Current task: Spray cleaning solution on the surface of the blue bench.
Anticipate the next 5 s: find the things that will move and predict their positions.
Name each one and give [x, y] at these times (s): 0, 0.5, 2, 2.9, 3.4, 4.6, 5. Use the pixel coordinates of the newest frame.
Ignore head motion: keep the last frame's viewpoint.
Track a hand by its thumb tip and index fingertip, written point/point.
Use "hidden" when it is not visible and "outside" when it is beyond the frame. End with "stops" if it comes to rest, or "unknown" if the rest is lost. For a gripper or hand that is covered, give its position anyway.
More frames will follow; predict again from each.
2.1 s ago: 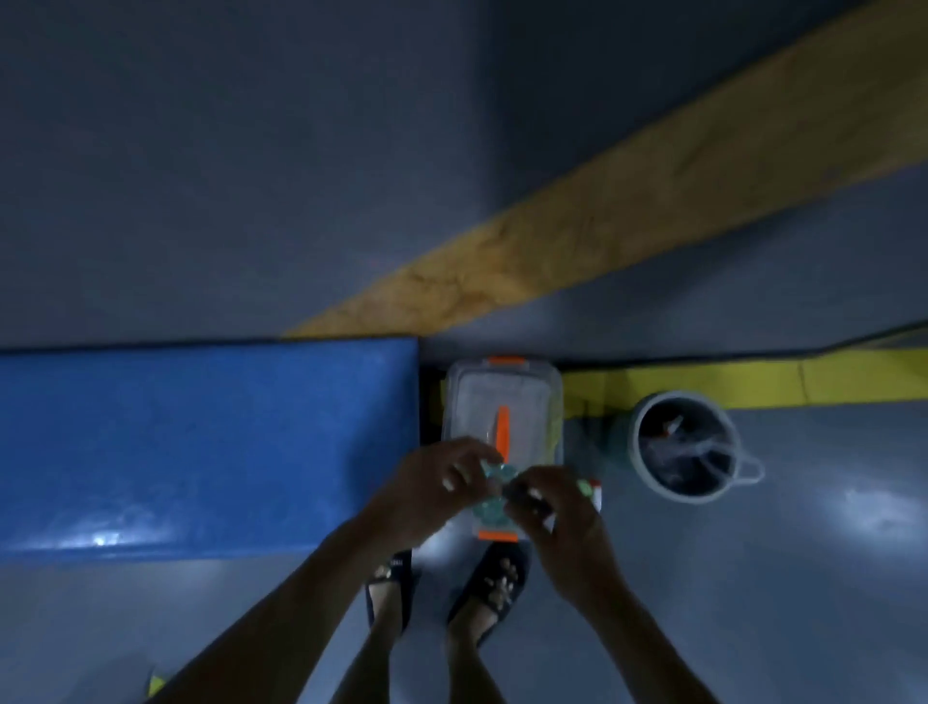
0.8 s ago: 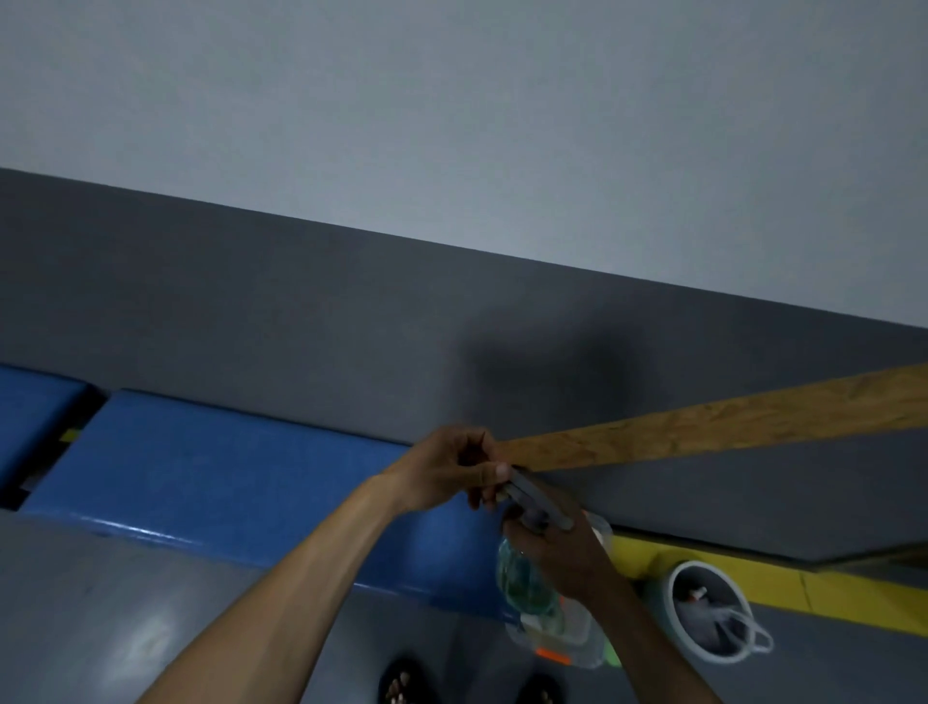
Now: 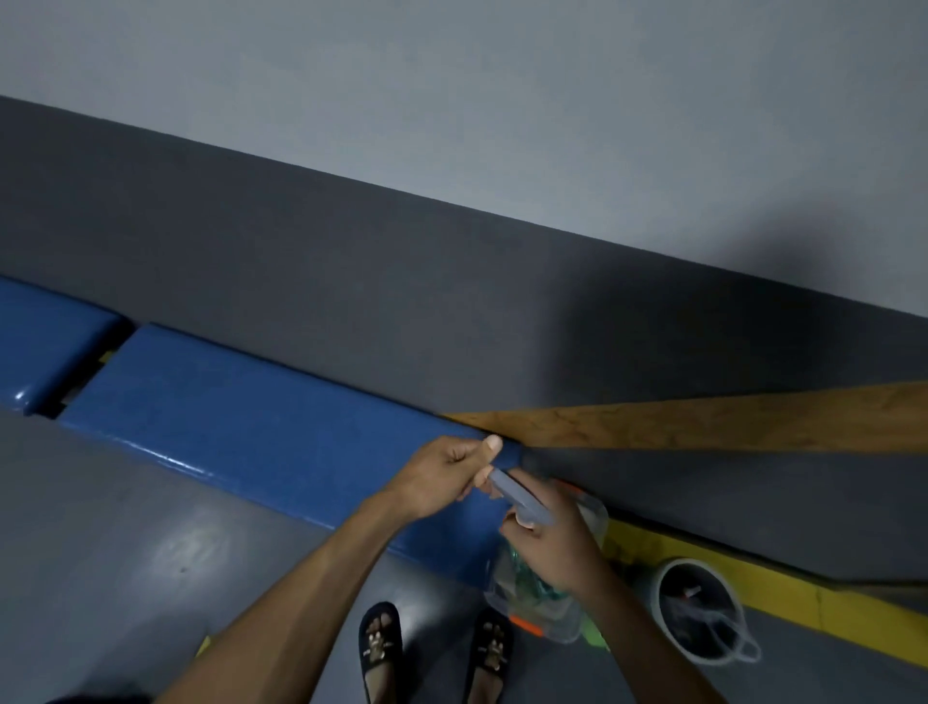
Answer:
translucent green spray bottle with grey trigger head: [532, 553] [563, 618] [418, 544] [302, 486] [282, 444] [83, 432] [77, 378]
left hand: [499, 434]/[479, 490] [410, 497]/[422, 539] [127, 483]/[156, 517] outside/[28, 448] [0, 386]/[35, 388] outside outside
right hand: [511, 517]/[489, 493] [526, 589]/[521, 575] [403, 500]/[393, 487] [286, 451]/[274, 429] [247, 442]/[243, 431] [68, 411]/[74, 404] [73, 351]/[71, 350]

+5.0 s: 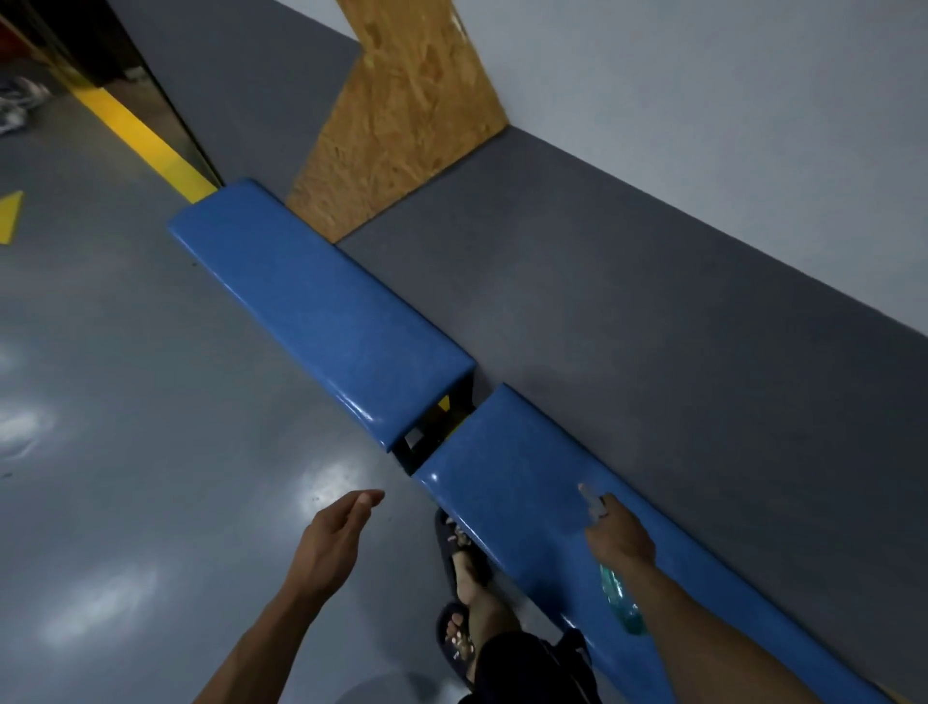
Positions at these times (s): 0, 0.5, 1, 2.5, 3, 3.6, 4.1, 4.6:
translucent green spray bottle with grey trigger head: [613, 576] [524, 545] [499, 448] [359, 357] [328, 344] [334, 289] [257, 272] [242, 244]
left hand: [365, 495]/[383, 492] [328, 419]/[346, 425] [277, 357]/[298, 364] [140, 235]/[168, 255] [159, 197]/[185, 221] [141, 179]/[164, 199] [92, 157]/[111, 165] [65, 132]/[92, 152]
right hand: [598, 526]/[594, 521] [506, 507]/[500, 485] [482, 420]/[474, 407] [361, 328]/[367, 322] [307, 327]/[312, 323] [326, 276]/[327, 268] [245, 258]/[255, 255] [227, 232]/[239, 227]

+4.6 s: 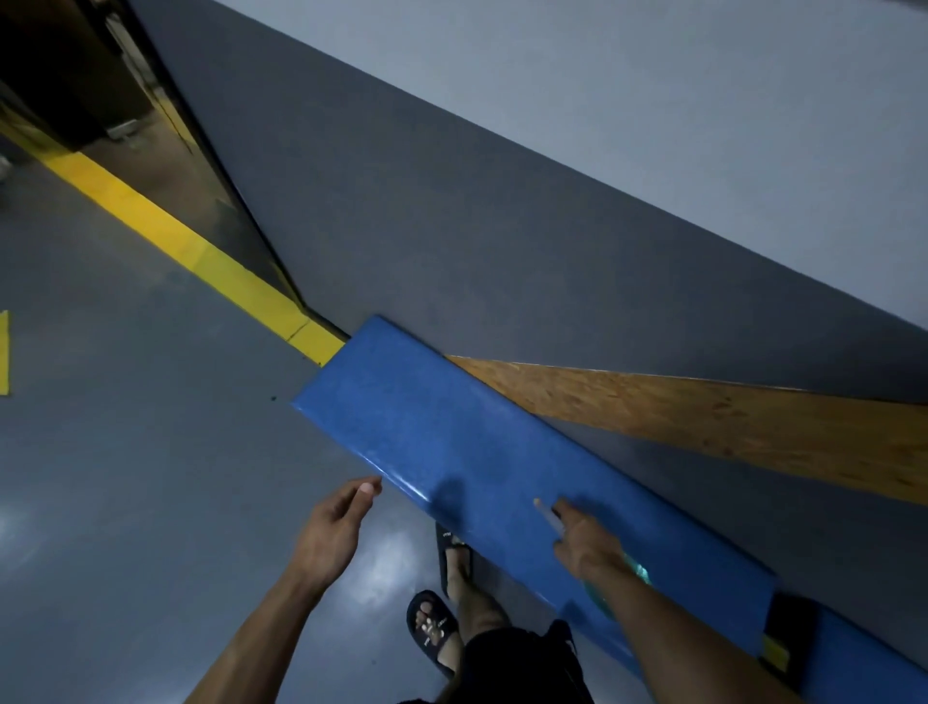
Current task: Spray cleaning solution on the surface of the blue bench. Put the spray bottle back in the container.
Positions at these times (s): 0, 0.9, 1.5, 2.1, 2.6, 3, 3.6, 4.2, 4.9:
translucent green spray bottle with grey trigger head: [602, 566] [553, 468] [496, 438] [411, 464] [428, 403] [366, 444] [378, 367] [414, 432] outside
left hand: [369, 481]/[383, 480] [344, 368]/[355, 376] [325, 343]/[335, 347] [266, 312]/[280, 318] [232, 324]/[246, 327] [220, 329]/[232, 331] [205, 324]/[219, 328] [269, 300]/[282, 303] [599, 611]/[612, 628]
right hand: [560, 539]/[556, 514] [519, 450]/[520, 436] [466, 419]/[469, 403] [380, 447]/[388, 435] [420, 369]/[420, 353] [345, 419]/[351, 411] [368, 340]/[373, 334] [404, 404]/[401, 367] outside

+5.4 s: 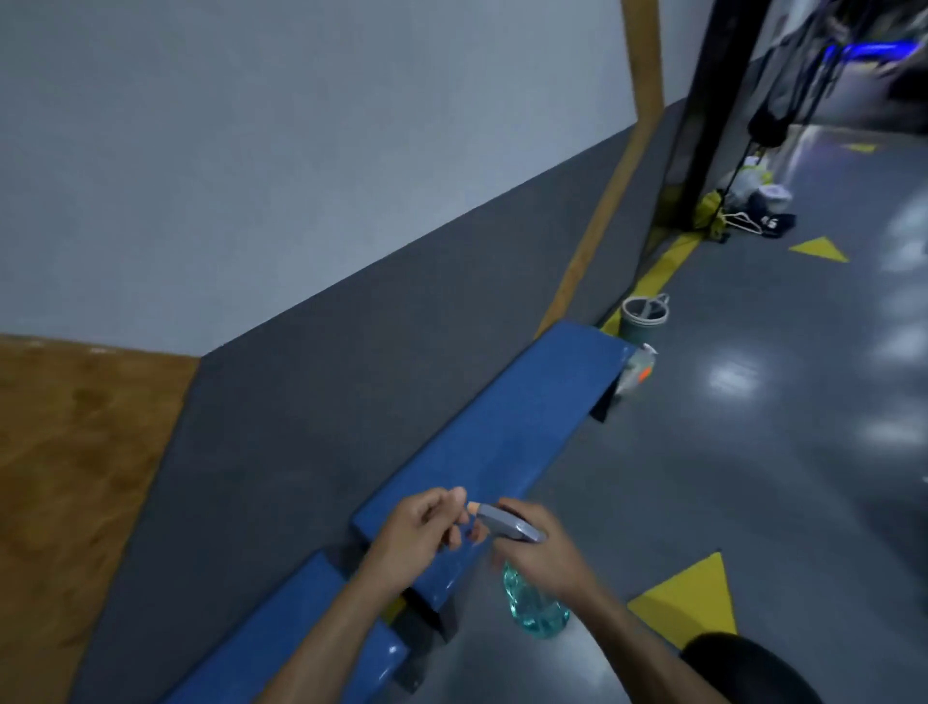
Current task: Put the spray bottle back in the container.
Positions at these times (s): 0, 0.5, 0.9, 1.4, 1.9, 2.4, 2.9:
translucent green spray bottle with grey trigger head: [529, 581] [649, 366] [721, 291] [740, 239] [693, 231] [655, 291] [616, 326]
left hand: [462, 489]/[460, 529] [620, 310]/[608, 334] [702, 254]/[691, 264] [716, 207]/[704, 226] [675, 220]/[671, 231] [642, 278]/[647, 279] [627, 324]/[633, 323]
right hand: [495, 544]/[480, 537] [632, 349]/[615, 340] [707, 283]/[691, 272] [721, 239]/[709, 237] [682, 232]/[679, 233] [651, 289]/[650, 291] [617, 321]/[616, 324]

